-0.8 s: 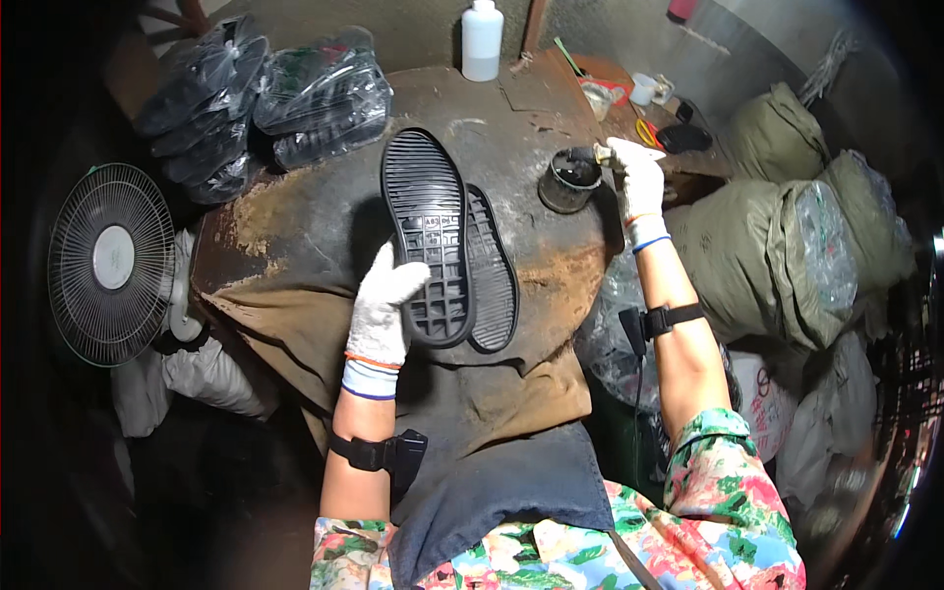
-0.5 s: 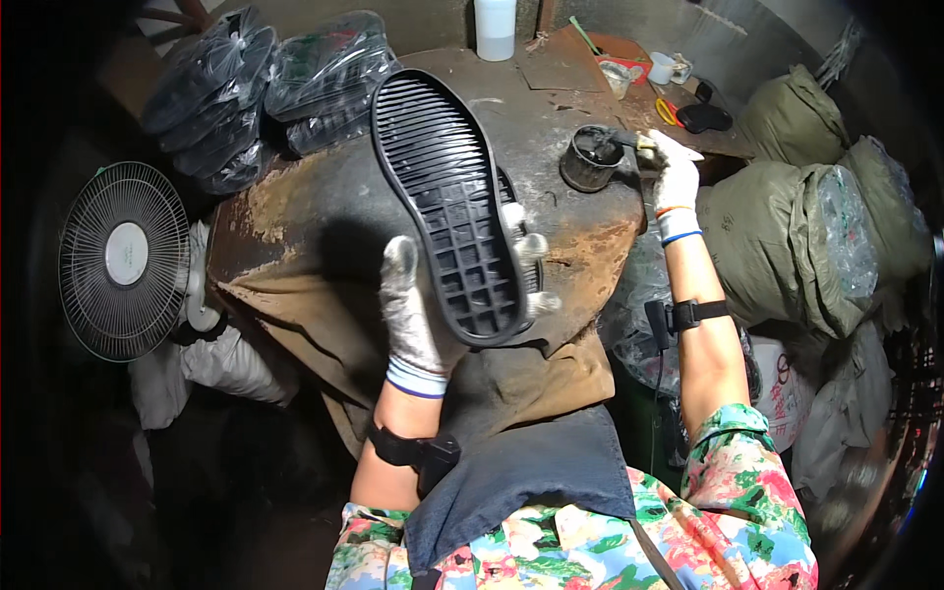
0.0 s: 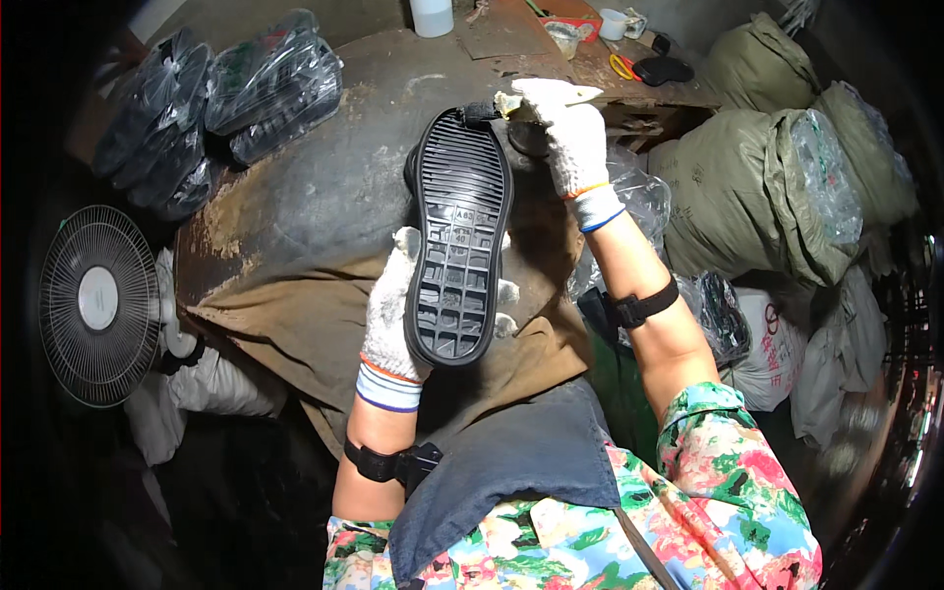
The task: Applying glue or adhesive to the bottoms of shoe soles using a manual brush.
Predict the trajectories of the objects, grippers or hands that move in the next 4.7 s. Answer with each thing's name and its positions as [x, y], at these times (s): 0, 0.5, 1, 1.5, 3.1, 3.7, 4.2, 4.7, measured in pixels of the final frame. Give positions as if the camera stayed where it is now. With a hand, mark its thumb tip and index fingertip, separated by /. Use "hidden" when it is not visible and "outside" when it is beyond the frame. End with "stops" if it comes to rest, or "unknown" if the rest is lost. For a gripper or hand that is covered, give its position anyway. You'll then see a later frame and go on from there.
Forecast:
black rubber shoe sole: [459, 236] [435, 215] [411, 214] [430, 251] [344, 225] [335, 313] [335, 377] hidden
wooden-handled glue brush: [513, 105] [452, 242] [477, 226] [489, 135] [442, 325] [486, 233] [404, 180] [495, 130]
left hand: [399, 232]/[477, 223] [386, 226]/[447, 211] [351, 220]/[397, 214] [378, 251]/[442, 254] [291, 250]/[364, 218] [417, 283]/[412, 256] [308, 399]/[356, 376] [314, 310]/[306, 291]
right hand: [531, 102]/[521, 89] [461, 249]/[454, 227] [464, 232]/[457, 221] [465, 144]/[467, 135] [444, 341]/[427, 329] [462, 255]/[452, 241] [414, 176]/[405, 164] [515, 128]/[508, 116]

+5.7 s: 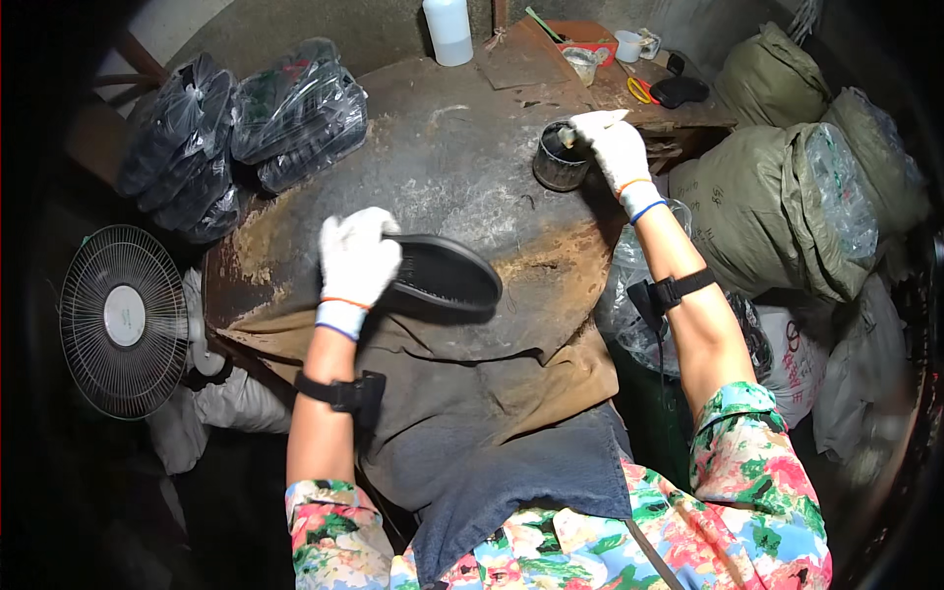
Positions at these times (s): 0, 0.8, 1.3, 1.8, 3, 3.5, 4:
black rubber shoe sole: [428, 273] [393, 215] [435, 260] [407, 247] [460, 287] [449, 295] [402, 274]
wooden-handled glue brush: [575, 133] [542, 93] [461, 165] [482, 318] [515, 172] [480, 201] [455, 360]
left hand: [384, 244]/[387, 234] [356, 236]/[425, 194] [387, 260]/[450, 240] [363, 244]/[415, 232] [409, 290]/[472, 265] [411, 290]/[471, 265] [369, 273]/[407, 250]
right hand: [578, 131]/[576, 127] [547, 111]/[540, 94] [463, 167]/[451, 156] [477, 326]/[474, 310] [502, 175]/[501, 163] [468, 216]/[457, 205] [460, 370]/[437, 362]

